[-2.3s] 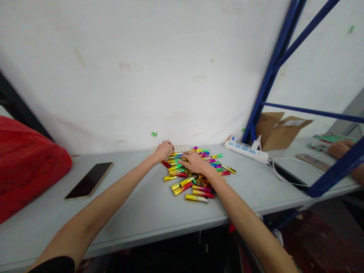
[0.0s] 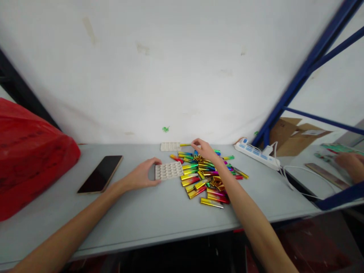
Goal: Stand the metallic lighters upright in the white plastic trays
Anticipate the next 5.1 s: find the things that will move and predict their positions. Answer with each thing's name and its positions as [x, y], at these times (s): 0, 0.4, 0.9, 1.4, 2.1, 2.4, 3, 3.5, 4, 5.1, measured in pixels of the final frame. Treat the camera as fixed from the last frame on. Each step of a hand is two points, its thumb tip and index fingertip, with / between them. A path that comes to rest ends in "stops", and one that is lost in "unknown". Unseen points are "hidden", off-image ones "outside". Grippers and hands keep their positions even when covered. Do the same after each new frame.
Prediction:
white plastic tray: [169, 171] [173, 169] [177, 169] [175, 168] [172, 170] [171, 170] [175, 169] [169, 172] [178, 169] [174, 170]
silver and gold lighter: [187, 145] [190, 147] [189, 151] [185, 157] [173, 159] [168, 160] [165, 159] [157, 163] [165, 162] [165, 162]
red and gold lighter: [176, 159] [176, 159] [176, 159] [176, 159] [176, 159] [176, 159] [176, 159] [175, 158] [188, 154] [175, 159]
left hand: [158, 180]/[161, 166] [164, 178]/[165, 165] [169, 177]/[168, 162] [169, 176]/[165, 163] [169, 179]/[165, 166] [169, 178]/[167, 166] [167, 179]/[164, 166] [160, 182]/[160, 164] [170, 179]/[166, 166] [171, 179]/[167, 167]
right hand: [190, 144]/[190, 145] [193, 140]/[191, 139] [181, 149]/[185, 152] [179, 156]/[185, 162] [171, 159]/[174, 161] [168, 159]/[169, 159] [182, 158]/[182, 157] [182, 159]/[181, 157] [185, 144]/[187, 147] [172, 159]/[175, 164]

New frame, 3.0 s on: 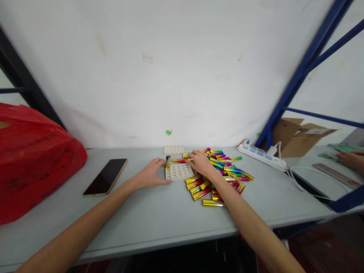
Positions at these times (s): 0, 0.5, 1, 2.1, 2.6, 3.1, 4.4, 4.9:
silver and gold lighter: [168, 162] [161, 164] [169, 162] stops
red and gold lighter: [179, 161] [179, 160] [191, 155] [179, 160] [172, 165] stops
left hand: [171, 182]/[167, 169] [164, 185]/[163, 167] [174, 182]/[170, 169] stops
right hand: [185, 161]/[185, 160] [186, 162]/[185, 160] [188, 145]/[190, 149] [175, 161]/[179, 166] [171, 166]/[173, 168] [175, 164]/[178, 165] [191, 146]/[192, 149] unknown

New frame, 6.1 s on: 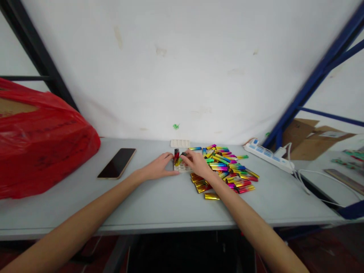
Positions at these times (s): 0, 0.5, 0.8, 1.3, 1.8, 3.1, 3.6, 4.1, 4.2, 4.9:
blue and gold lighter: [196, 149] [196, 149] [196, 149] [197, 151] [198, 149] [203, 150] [199, 152] [204, 146] [204, 146] [180, 160]
right hand: [180, 154]/[183, 157] [174, 160]/[181, 163] [198, 152]/[197, 147] [199, 152]/[199, 152] [198, 151]/[197, 147] [201, 139]/[202, 154] [196, 143]/[198, 156] [201, 137]/[197, 149] [203, 137]/[197, 145] [177, 160]/[179, 160]

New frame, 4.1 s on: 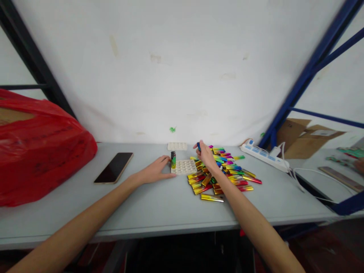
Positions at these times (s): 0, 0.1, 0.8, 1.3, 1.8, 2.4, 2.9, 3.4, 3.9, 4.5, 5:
blue and gold lighter: [198, 148] [199, 148] [176, 162] stops
blue and gold lighter: hidden hidden hidden hidden [194, 153] [193, 155] [197, 147] [195, 153] [185, 155] [178, 164] [178, 166]
right hand: [196, 140]/[193, 151] [198, 139]/[193, 147] [174, 162]/[176, 162] [181, 155]/[185, 159] [195, 155]/[195, 158] [195, 155]/[192, 154] [193, 147]/[193, 148] [189, 151]/[196, 158] [181, 156]/[185, 161] [174, 166]/[179, 168] [177, 168]/[180, 169]

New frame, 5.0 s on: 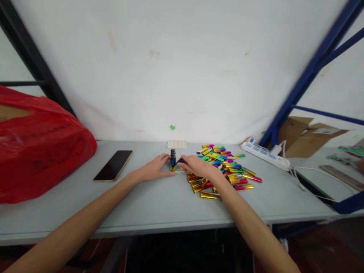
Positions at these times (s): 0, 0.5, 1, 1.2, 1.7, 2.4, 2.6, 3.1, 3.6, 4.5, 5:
blue and gold lighter: [177, 165] [172, 165] [172, 165] [172, 165] [172, 165] [172, 165] [172, 165] [172, 165] [172, 165] [172, 165] [169, 164]
silver and gold lighter: hidden hidden [202, 152] [202, 151] [202, 149] [193, 151] [194, 148] [193, 150] [190, 151] [177, 155] [178, 155]
right hand: [176, 166]/[180, 167] [171, 171]/[174, 168] [201, 152]/[206, 149] [201, 153]/[207, 148] [201, 152]/[203, 145] [190, 146]/[191, 144] [190, 144]/[191, 145] [186, 147]/[195, 156] [183, 150]/[189, 157] [177, 158]/[179, 159] [200, 151]/[197, 150]

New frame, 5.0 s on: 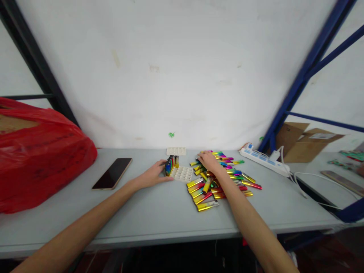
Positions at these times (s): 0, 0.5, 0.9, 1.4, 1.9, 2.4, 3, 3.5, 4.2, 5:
silver and gold lighter: hidden [200, 150] [201, 149] [195, 154] [179, 165] [177, 165] stops
magenta and gold lighter: hidden hidden hidden hidden [206, 152] [206, 152] [207, 153] [209, 154] [200, 150] [191, 157]
right hand: [199, 158]/[197, 157] [199, 150]/[198, 150] [194, 146]/[199, 156] [189, 152]/[195, 160] [176, 162]/[183, 171] [176, 165]/[179, 167] [199, 153]/[197, 150] [206, 157]/[204, 156] [199, 147]/[197, 152] [187, 151]/[189, 159]

